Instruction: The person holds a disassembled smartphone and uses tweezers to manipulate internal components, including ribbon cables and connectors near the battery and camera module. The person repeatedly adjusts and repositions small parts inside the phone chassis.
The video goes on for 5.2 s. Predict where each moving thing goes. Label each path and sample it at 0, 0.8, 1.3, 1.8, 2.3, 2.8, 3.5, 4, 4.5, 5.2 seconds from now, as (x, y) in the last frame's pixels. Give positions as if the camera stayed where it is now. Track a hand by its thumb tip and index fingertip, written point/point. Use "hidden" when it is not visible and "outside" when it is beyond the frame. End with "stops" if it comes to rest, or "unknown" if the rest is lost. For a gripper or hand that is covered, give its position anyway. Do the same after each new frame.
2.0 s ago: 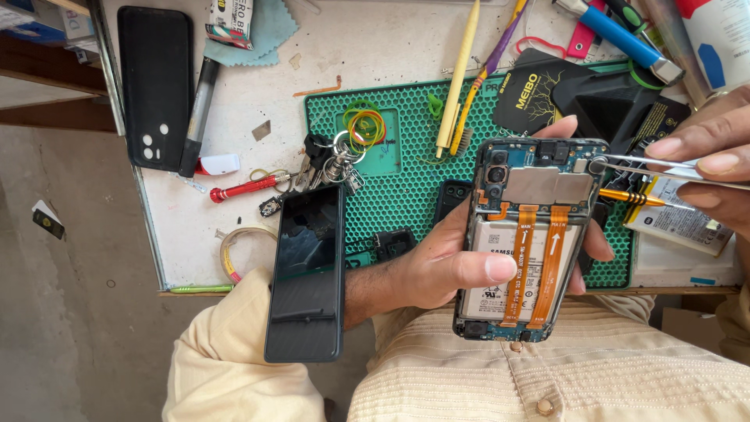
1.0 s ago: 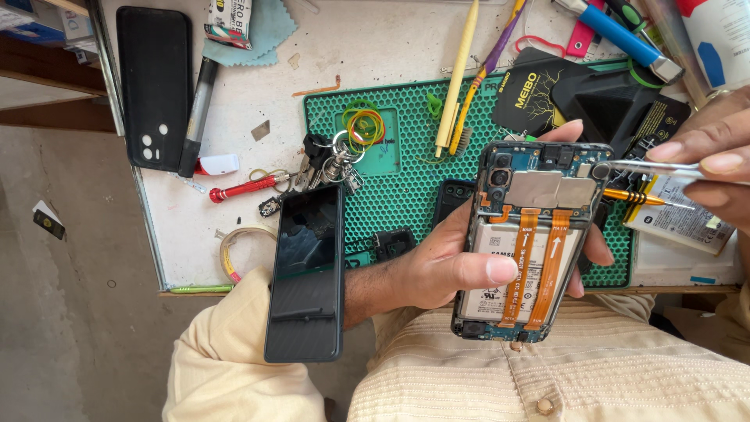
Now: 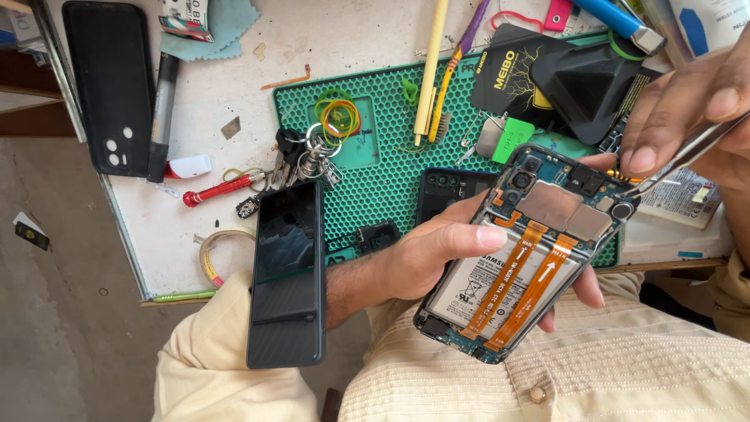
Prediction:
disassembled smartphone with orange ribbon cables: (526, 254) (526, 230) (515, 229) (511, 230) (512, 230) (514, 229) (514, 230) (514, 229) (515, 229) (519, 222)
metal tweezers: (698, 145) (703, 110) (687, 71) (702, 79) (709, 42) (703, 39) (704, 42) (709, 37) (704, 39) (699, 32)
left hand: (501, 234)/(572, 204) (502, 207)/(568, 163) (495, 203)/(555, 163) (488, 206)/(554, 162) (491, 205)/(558, 159) (493, 203)/(559, 158) (493, 205)/(559, 159) (492, 204)/(558, 158) (494, 204)/(559, 158) (501, 197)/(562, 154)
right hand: (732, 116)/(714, 102) (749, 72)/(727, 55) (689, 86)/(667, 78) (681, 110)/(662, 101) (735, 43)/(693, 40) (702, 52)/(705, 16) (677, 71)/(704, 31) (673, 74)/(702, 30) (670, 74)/(697, 34) (666, 73)/(688, 33)

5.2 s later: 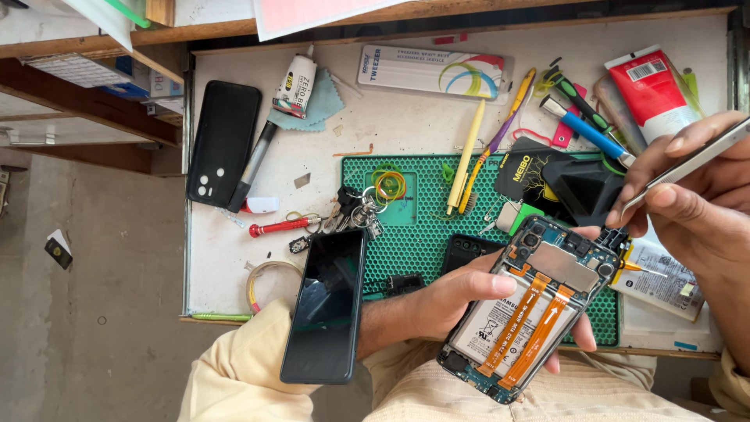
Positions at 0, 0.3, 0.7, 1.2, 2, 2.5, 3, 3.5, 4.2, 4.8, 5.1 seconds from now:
disassembled smartphone with orange ribbon cables: (529, 308) (529, 308) (528, 311) (530, 312) (527, 312) (527, 312) (525, 313) (526, 313) (514, 283) (521, 276) (528, 286)
metal tweezers: (691, 162) (688, 170) (689, 172) (691, 172) (691, 172) (690, 171) (690, 171) (691, 172) (694, 177) (671, 241) (668, 233)
left hand: (512, 281)/(571, 250) (513, 281)/(572, 251) (511, 285)/(571, 251) (511, 286)/(572, 252) (508, 284)/(570, 252) (508, 282)/(571, 251) (508, 284)/(571, 253) (508, 285)/(571, 254) (481, 246)/(545, 202) (468, 236)/(556, 237) (474, 247)/(559, 240)
right hand: (665, 191)/(682, 161) (671, 189)/(683, 168) (675, 191)/(685, 174) (673, 190)/(685, 173) (667, 189)/(678, 173) (669, 189)/(681, 173) (666, 190)/(680, 173) (667, 190)/(680, 173) (696, 185)/(695, 166) (636, 242)/(636, 222) (631, 238)/(632, 214)

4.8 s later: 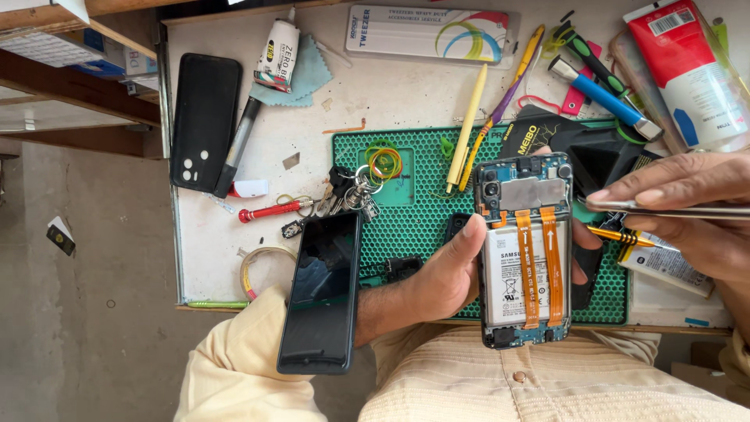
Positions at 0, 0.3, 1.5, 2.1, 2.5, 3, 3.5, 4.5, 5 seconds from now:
disassembled smartphone with orange ribbon cables: (524, 251) (531, 261) (533, 269) (532, 270) (534, 276) (536, 279) (536, 280) (526, 264) (529, 271)
left hand: (470, 212)/(560, 210) (476, 224)/(563, 213) (488, 248)/(553, 189) (484, 248)/(552, 193) (490, 255)/(564, 207) (494, 263)/(554, 225) (491, 266)/(551, 221) (474, 237)/(555, 181) (480, 247)/(572, 240)
right hand: (642, 212)/(644, 192) (638, 209)/(640, 184) (633, 217)/(637, 189) (640, 223)/(640, 198) (645, 221)/(651, 197) (646, 227)/(650, 202) (637, 226)/(647, 207) (665, 215)/(671, 192) (665, 217)/(673, 193)

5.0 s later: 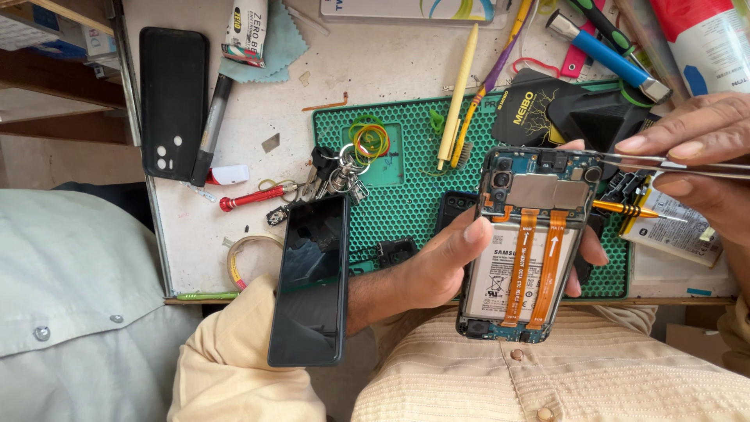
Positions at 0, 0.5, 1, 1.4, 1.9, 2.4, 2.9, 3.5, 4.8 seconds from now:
disassembled smartphone with orange ribbon cables: (527, 244) (528, 245) (522, 236) (518, 229) (522, 232) (524, 235) (525, 234) (526, 237) (540, 255)
metal tweezers: (682, 168) (683, 172) (685, 166) (674, 187) (673, 179) (672, 186) (672, 202) (672, 204) (683, 226)
left hand: (477, 222)/(570, 210) (477, 223)/(572, 209) (467, 214)/(550, 149) (463, 210)/(555, 170) (466, 216)/(561, 183) (475, 218)/(567, 176) (469, 217)/(562, 184) (473, 218)/(570, 187) (482, 223)/(579, 235)
right hand: (665, 182)/(673, 157) (657, 184)/(667, 163) (666, 185)/(673, 158) (650, 199)/(666, 172) (643, 193)/(646, 174) (651, 200)/(649, 182) (652, 215)/(653, 197) (646, 222)/(644, 206) (681, 239)/(684, 229)

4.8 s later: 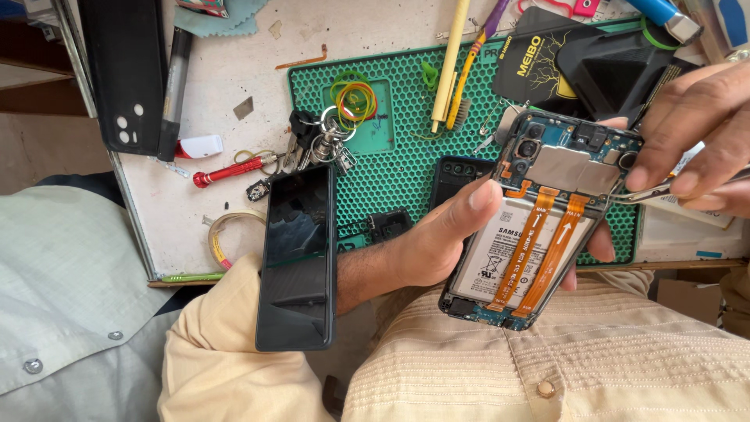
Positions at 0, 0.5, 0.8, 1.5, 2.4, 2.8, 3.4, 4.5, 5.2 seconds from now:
disassembled smartphone with orange ribbon cables: (539, 220) (544, 210) (564, 230) (537, 163) (522, 161) stops
metal tweezers: (687, 185) (691, 138) (670, 129) (705, 36) (684, 199) (683, 190) (679, 193) stops
left hand: (481, 189)/(580, 198) (543, 233)/(572, 162) (556, 257)/(571, 217) (556, 254)/(531, 118) (540, 231)/(515, 110) (540, 230)/(515, 110) (538, 231)/(510, 114) (537, 232)/(514, 114) (537, 235)/(515, 117)
right hand: (683, 198)/(687, 188) (699, 147)/(679, 119) (621, 149)/(623, 123) (660, 120)/(694, 65) (695, 206)/(692, 184) (686, 193)/(699, 169) (686, 198)/(707, 176) (680, 195)/(692, 176) (689, 189)/(680, 175)

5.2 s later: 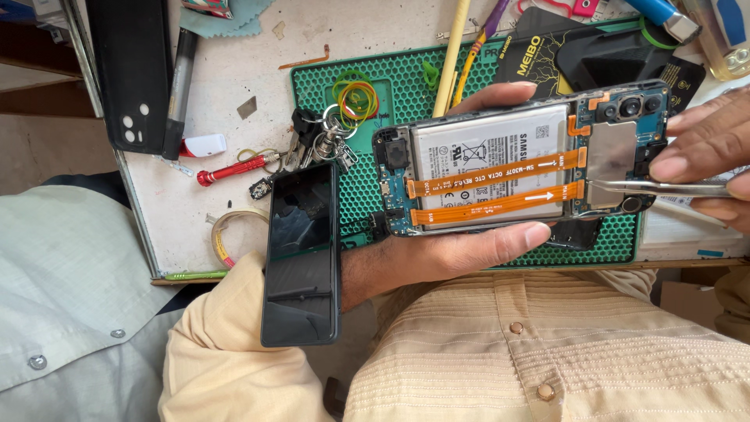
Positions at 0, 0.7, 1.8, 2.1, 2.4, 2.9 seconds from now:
metal tweezers: (677, 189) (677, 186) (693, 167) (684, 157) (684, 157) (690, 150)
left hand: (538, 234)/(515, 117) (539, 233)/(518, 116) (544, 236)/(523, 117) (545, 240)/(532, 114) (538, 242)/(530, 115) (534, 245)/(523, 129)
right hand: (689, 189)/(681, 175) (683, 189)/(706, 172) (671, 167)/(652, 135) (669, 162)/(627, 152) (674, 159)/(626, 152) (698, 149)/(665, 132)

